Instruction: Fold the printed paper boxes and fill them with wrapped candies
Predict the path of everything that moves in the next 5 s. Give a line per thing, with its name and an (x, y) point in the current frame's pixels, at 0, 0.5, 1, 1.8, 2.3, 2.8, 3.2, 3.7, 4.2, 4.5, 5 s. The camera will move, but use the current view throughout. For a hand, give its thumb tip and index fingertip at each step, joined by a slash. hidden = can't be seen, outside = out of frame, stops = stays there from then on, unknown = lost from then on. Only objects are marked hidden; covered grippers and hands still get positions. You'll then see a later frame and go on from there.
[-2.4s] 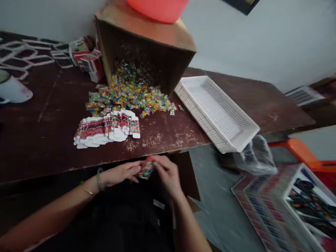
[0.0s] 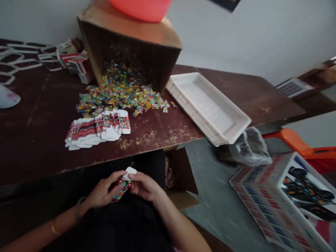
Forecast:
colorful printed paper box: (123, 186) (112, 189) (96, 195) (97, 191) (89, 189) (96, 157) (115, 154) (113, 164) (113, 166) (115, 172) hidden
small wrapped candy: hidden hidden hidden hidden hidden (154, 121) (135, 155) hidden hidden hidden hidden
left hand: (123, 185)/(126, 174) (113, 188)/(120, 186) (104, 185)/(112, 177) (104, 190)/(112, 185) (99, 193)/(106, 183) (96, 157)/(102, 154) (121, 160)/(123, 151) (113, 151)/(124, 163) (119, 158)/(126, 159) (122, 164)/(130, 163) (122, 154)/(127, 153)
right hand: (130, 176)/(127, 175) (115, 187)/(111, 187) (104, 184)/(102, 182) (106, 179)/(103, 180) (124, 155)/(120, 154) (147, 131)/(153, 122) (140, 152)/(137, 152) (130, 151)/(129, 148) (121, 157)/(117, 155) (122, 165)/(118, 158) (133, 140)/(132, 130)

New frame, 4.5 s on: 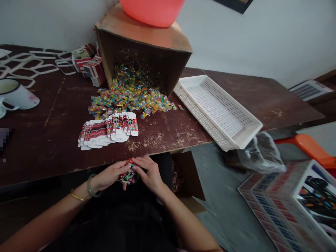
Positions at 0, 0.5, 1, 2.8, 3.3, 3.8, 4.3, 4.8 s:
colorful printed paper box: (133, 124) (133, 124) (125, 154) (112, 199) (122, 184) (130, 171) (137, 161) (132, 171)
small wrapped candy: hidden hidden hidden hidden hidden (170, 124) (147, 154) hidden
left hand: (132, 165)/(139, 165) (132, 155)/(135, 154) (133, 154)/(133, 154) (107, 195)/(119, 182) unknown
right hand: (132, 166)/(129, 159) (142, 142)/(141, 132) (127, 160)/(125, 155) (115, 191)/(108, 190) (155, 125)/(154, 119) (159, 135)/(164, 126) (148, 157)/(146, 153) (137, 164)/(137, 156)

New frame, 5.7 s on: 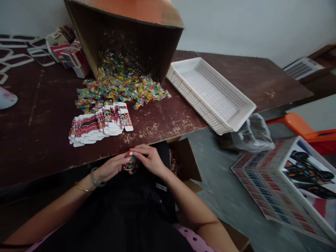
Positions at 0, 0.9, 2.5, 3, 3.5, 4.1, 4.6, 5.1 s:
colorful printed paper box: (125, 120) (121, 130) (120, 185) (119, 183) (106, 171) (132, 151) (124, 157) (126, 155)
small wrapped candy: hidden hidden hidden hidden (158, 98) (135, 139) hidden hidden
left hand: (130, 157)/(137, 156) (118, 142)/(126, 142) (122, 178)/(128, 167) (122, 185)/(128, 169) (102, 172)/(107, 163) (135, 154)/(135, 142) (122, 145)/(131, 151) (129, 152)/(135, 151)
right hand: (133, 155)/(128, 151) (125, 142)/(123, 140) (120, 178)/(115, 180) (124, 187)/(117, 179) (157, 103)/(158, 96) (136, 141)/(134, 139) (132, 148)/(129, 144) (129, 147)/(126, 146)

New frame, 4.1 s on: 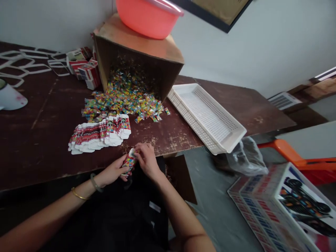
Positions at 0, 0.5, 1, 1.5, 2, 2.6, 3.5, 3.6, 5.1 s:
colorful printed paper box: (129, 164) (120, 169) (123, 167) (148, 168) hidden hidden hidden hidden hidden
colorful printed paper box: (125, 124) (125, 124) (125, 124) (125, 124) (122, 122) (124, 147) (133, 149) (127, 150) (121, 166)
left hand: (132, 167)/(133, 155) (121, 157)/(128, 164) (126, 165)/(133, 164) (137, 171)/(142, 163) (126, 162)/(130, 161) (127, 148)/(128, 150) (128, 148)/(127, 140) (132, 151)/(133, 141) (125, 162)/(123, 151)
right hand: (135, 154)/(133, 152) (130, 161)/(127, 156) (128, 160)/(125, 158) (159, 161)/(154, 158) (127, 134)/(121, 123) (125, 162)/(127, 153) (132, 144)/(136, 143) (129, 144)/(131, 144) (129, 161)/(132, 155)

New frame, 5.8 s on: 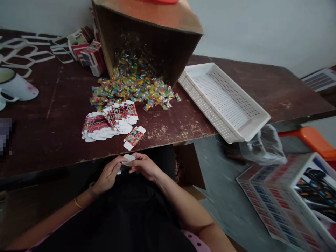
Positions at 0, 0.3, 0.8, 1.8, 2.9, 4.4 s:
colorful printed paper box: (126, 164) (117, 173) (121, 167) (128, 162) (134, 149) hidden
small wrapped candy: hidden hidden hidden (149, 108) (141, 143) hidden
left hand: (122, 162)/(128, 159) (124, 158)/(131, 155) (124, 161)/(125, 172) (133, 152)/(135, 150) (140, 153)/(140, 147) (126, 142)/(126, 141)
right hand: (130, 163)/(130, 160) (125, 161)/(119, 160) (129, 154)/(123, 151) (150, 115)/(146, 113) (144, 142)/(140, 141) (128, 156)/(126, 145)

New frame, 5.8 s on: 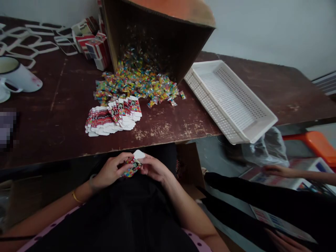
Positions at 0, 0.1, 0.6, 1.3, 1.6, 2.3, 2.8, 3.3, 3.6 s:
colorful printed paper box: (133, 165) (131, 169) (123, 171) (115, 176) (118, 156) (124, 135) (134, 147) (130, 150) (129, 150)
small wrapped candy: hidden hidden hidden hidden hidden (151, 130) (144, 137) hidden hidden
left hand: (131, 165)/(134, 157) (129, 168)/(131, 164) (124, 168)/(129, 163) (117, 179)/(127, 168) (120, 152)/(122, 146) (125, 142)/(125, 137) (134, 157)/(138, 147) (131, 148)/(137, 151) (131, 146)/(136, 150)
right hand: (138, 161)/(136, 159) (134, 169)/(134, 165) (122, 168)/(121, 167) (122, 177)/(115, 171) (124, 164)/(123, 156) (151, 145)/(150, 138) (144, 136)/(145, 134) (142, 146)/(138, 142) (134, 149)/(132, 146)

